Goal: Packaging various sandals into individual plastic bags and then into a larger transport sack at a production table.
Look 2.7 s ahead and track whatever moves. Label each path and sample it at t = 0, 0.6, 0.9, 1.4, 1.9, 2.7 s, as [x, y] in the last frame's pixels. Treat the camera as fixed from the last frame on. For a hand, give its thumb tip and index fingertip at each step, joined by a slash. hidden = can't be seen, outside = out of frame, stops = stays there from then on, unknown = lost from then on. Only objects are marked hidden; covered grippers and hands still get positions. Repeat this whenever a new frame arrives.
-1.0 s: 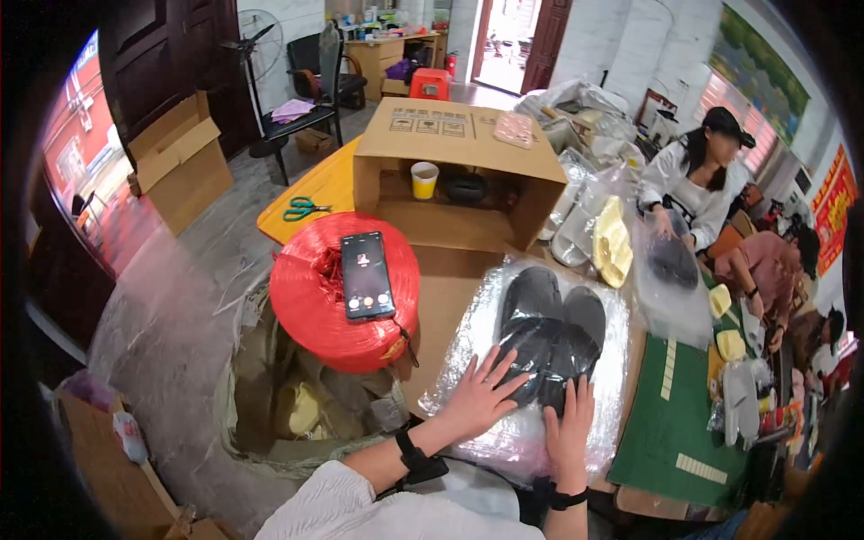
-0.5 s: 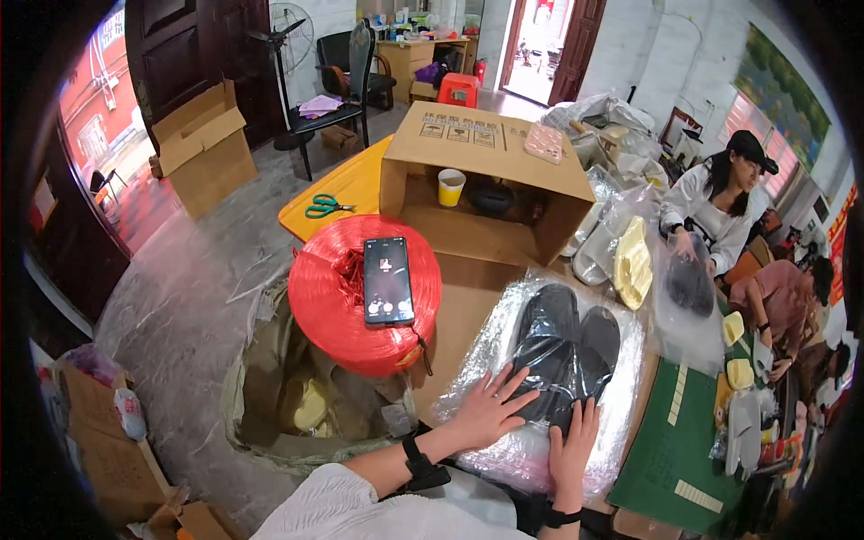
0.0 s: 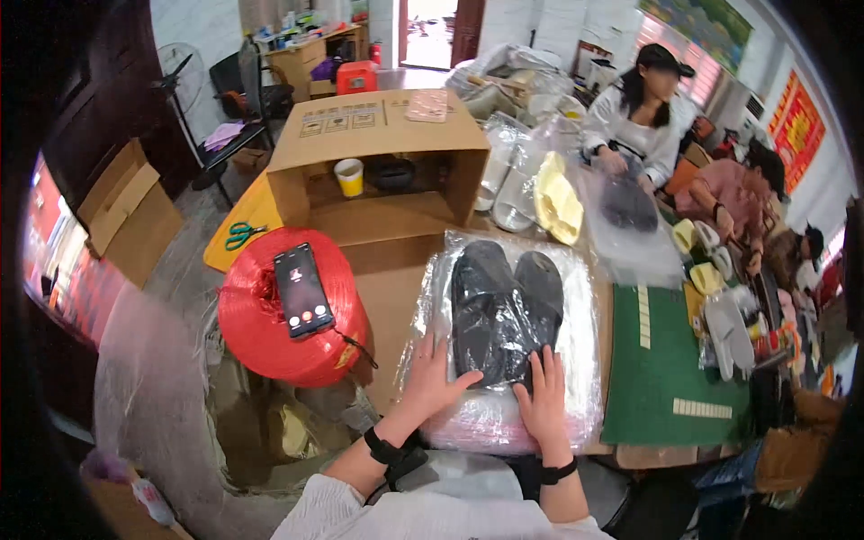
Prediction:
black sandals in a clear plastic bag: [504, 313] [524, 320] [570, 349] [489, 456] [254, 471] [274, 406]
left hand: [474, 373]/[440, 340] [488, 377]/[468, 342] [500, 418]/[498, 369] [396, 466]/[413, 428] [216, 473]/[216, 456] [238, 404]/[228, 408]
right hand: [516, 386]/[534, 354] [553, 388]/[588, 359] [584, 405]/[594, 388] [502, 450]/[502, 433] [519, 408]/[520, 399] [512, 409]/[512, 403]

